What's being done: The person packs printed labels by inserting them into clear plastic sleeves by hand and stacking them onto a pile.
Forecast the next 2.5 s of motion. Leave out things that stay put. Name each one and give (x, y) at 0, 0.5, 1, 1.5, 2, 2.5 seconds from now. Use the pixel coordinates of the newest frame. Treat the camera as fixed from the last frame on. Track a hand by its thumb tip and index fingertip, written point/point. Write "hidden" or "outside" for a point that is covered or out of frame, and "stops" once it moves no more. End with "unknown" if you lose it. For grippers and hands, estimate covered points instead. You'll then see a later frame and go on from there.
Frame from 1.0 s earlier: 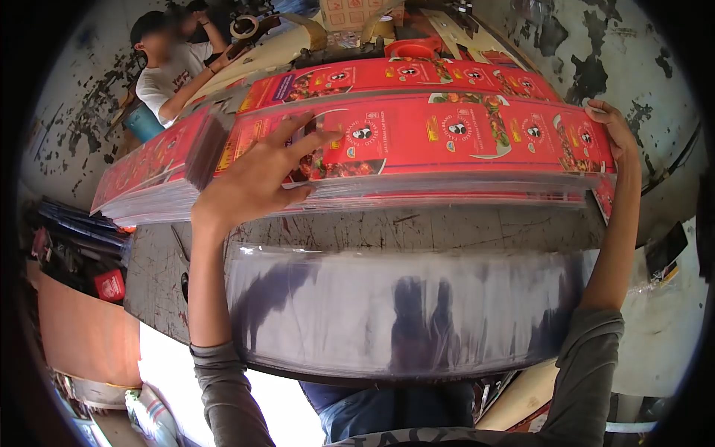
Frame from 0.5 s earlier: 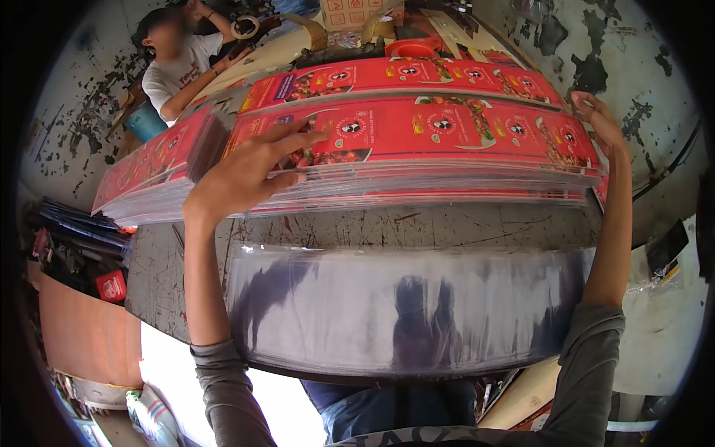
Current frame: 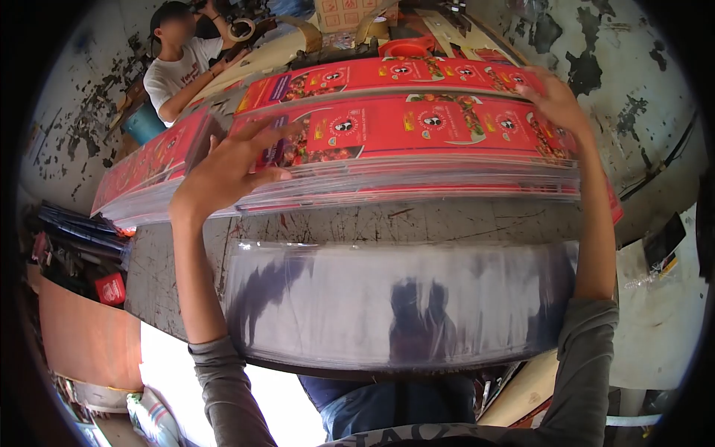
red printed label: (366, 73) (366, 73) (363, 75) (378, 34) (378, 312) (392, 296)
left hand: (285, 174)/(293, 128) (227, 150)/(225, 106) (233, 151)/(231, 114) (196, 149)/(185, 98) (317, 367)/(295, 310) (250, 288)/(221, 247)
right hand: (524, 88)/(534, 77) (461, 91)/(460, 73) (471, 84)/(468, 74) (523, 74)/(509, 53) (500, 356)/(513, 318) (501, 324)/(524, 244)

